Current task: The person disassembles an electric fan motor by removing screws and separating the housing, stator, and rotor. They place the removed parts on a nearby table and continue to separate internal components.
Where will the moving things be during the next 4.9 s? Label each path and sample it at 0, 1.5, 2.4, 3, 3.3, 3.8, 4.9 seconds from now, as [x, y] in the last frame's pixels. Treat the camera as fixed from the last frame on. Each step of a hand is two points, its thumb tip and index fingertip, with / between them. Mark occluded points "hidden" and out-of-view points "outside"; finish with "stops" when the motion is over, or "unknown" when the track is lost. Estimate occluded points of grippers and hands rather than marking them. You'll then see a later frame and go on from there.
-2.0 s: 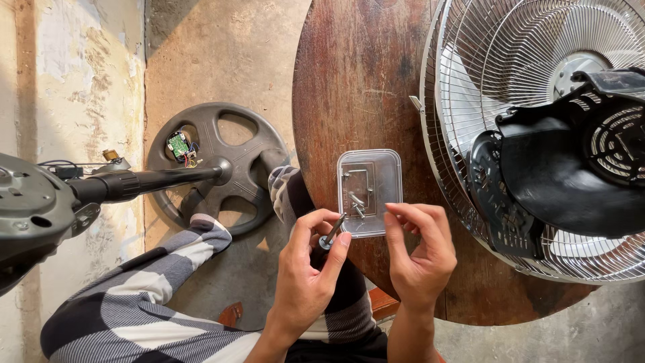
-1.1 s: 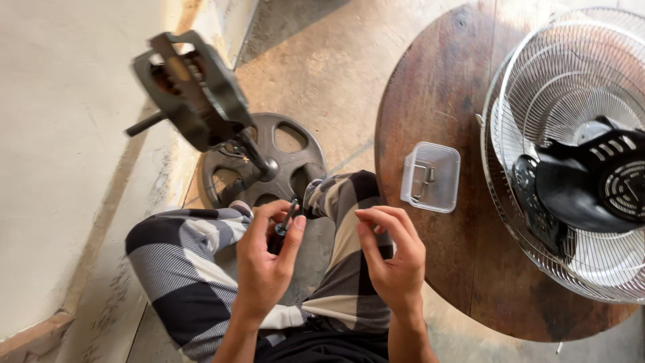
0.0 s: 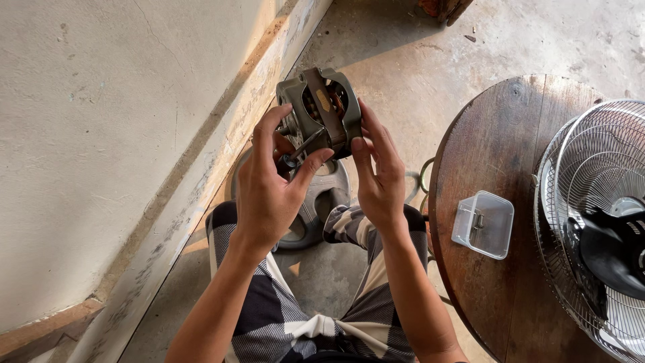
black-handled screwdriver: [295, 155] [277, 150] [288, 155] [288, 145] [294, 141] [298, 147] [383, 149]
left hand: [328, 156]/[289, 107] [299, 135]/[285, 107] [297, 158]/[290, 153] [293, 153]/[282, 149] [295, 151]/[286, 141] [301, 163]/[294, 152] [320, 141]/[312, 129]
right hand: [353, 140]/[362, 103] [362, 139]/[363, 113] [331, 172]/[321, 150] [351, 152]/[349, 134] [351, 141]/[351, 122] [353, 140]/[352, 129] [375, 162]/[376, 138]

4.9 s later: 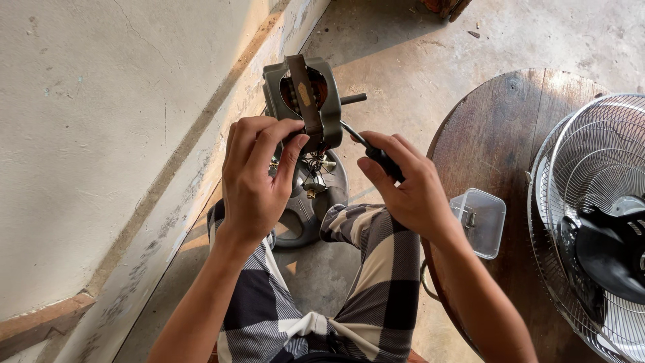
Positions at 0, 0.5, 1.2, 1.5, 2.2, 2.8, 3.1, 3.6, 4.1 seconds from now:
black-handled screwdriver: [371, 150] [364, 129] [365, 129] [362, 130] [365, 129] stops
right hand: [362, 163]/[364, 138] [366, 143]/[355, 123] [369, 144]/[362, 130] [365, 141]/[363, 127] [360, 140]/[363, 125] [377, 138]/[374, 125] [375, 141]/[372, 120] [379, 146]/[373, 124] [372, 145]/[367, 123]

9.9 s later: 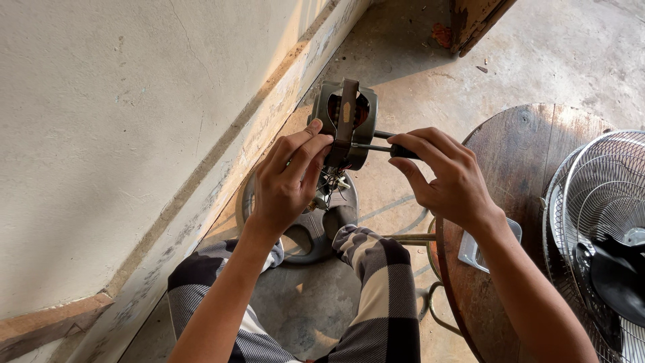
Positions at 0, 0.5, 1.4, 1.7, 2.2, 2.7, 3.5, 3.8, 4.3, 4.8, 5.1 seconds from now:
black-handled screwdriver: [392, 150] [391, 151] [390, 148] [390, 152] [392, 148] [389, 152] [392, 149] [391, 151] [396, 160] [426, 228] [460, 277]
gray metal fan motor: [346, 124] [344, 124] [341, 123] [341, 122] [342, 122] [340, 123] [341, 122] [341, 121] [341, 125] [335, 141] [335, 141]
small metal nut: hidden hidden hidden hidden hidden hidden hidden hidden hidden [370, 227] [416, 268]
left hand: [328, 150]/[328, 137] [325, 151]/[326, 138] [323, 150]/[326, 138] [323, 149]/[326, 136] [321, 148]/[325, 134] [323, 149]/[324, 135] [323, 145]/[324, 134] [323, 145]/[324, 133] [320, 147]/[317, 138] [364, 235]/[366, 227] [416, 277]/[418, 267]
right hand: [391, 163]/[392, 142] [390, 166]/[394, 141] [392, 161]/[395, 142] [390, 166]/[393, 145] [392, 160]/[398, 141] [389, 166]/[394, 148] [393, 159]/[397, 141] [391, 165]/[395, 143] [393, 171]/[400, 150] [403, 233]/[403, 220] [430, 275]/[421, 268]

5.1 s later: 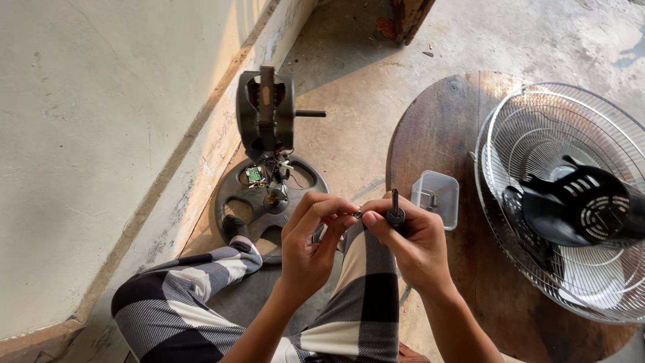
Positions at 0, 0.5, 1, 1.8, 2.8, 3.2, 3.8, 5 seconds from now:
black-handled screwdriver: [395, 213] [425, 217] [456, 249] [455, 263] [449, 269] [442, 292] [404, 298] [326, 155]
small metal nut: [358, 214] [392, 235] [423, 253] [433, 257] [426, 251] stops
left hand: [353, 216]/[351, 206] [385, 236]/[392, 224] [421, 255]/[426, 246] [436, 259]/[438, 250] [409, 267]/[412, 255] [328, 305]/[323, 291] [294, 316]/[288, 303] [273, 135]/[256, 119]
right hand: [369, 216]/[362, 213] [402, 228]/[394, 225] [431, 255]/[426, 250] [440, 261]/[439, 254] [440, 270]/[446, 257] [429, 296]/[435, 281] [393, 308]/[399, 287] [324, 165]/[322, 147]

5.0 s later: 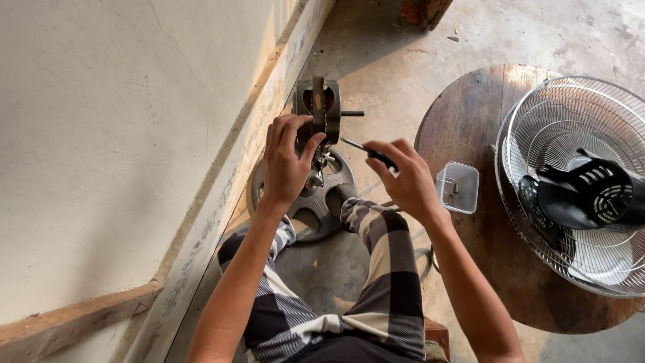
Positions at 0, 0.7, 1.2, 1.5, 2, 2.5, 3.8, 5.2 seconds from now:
black-handled screwdriver: [370, 152] [368, 139] [362, 139] [362, 137] [363, 140] [364, 137] stops
gray metal fan motor: [317, 109] [321, 122] stops
left hand: [322, 134]/[308, 120] [314, 138]/[308, 130] [316, 139]/[312, 128] [318, 141]/[313, 132] [320, 143]/[314, 133] [321, 145]/[315, 136] stops
right hand: [368, 162]/[366, 145] [365, 147]/[363, 130] [361, 149]/[357, 133] [363, 147]/[357, 132] [364, 150]/[358, 133] [365, 146]/[364, 130] stops

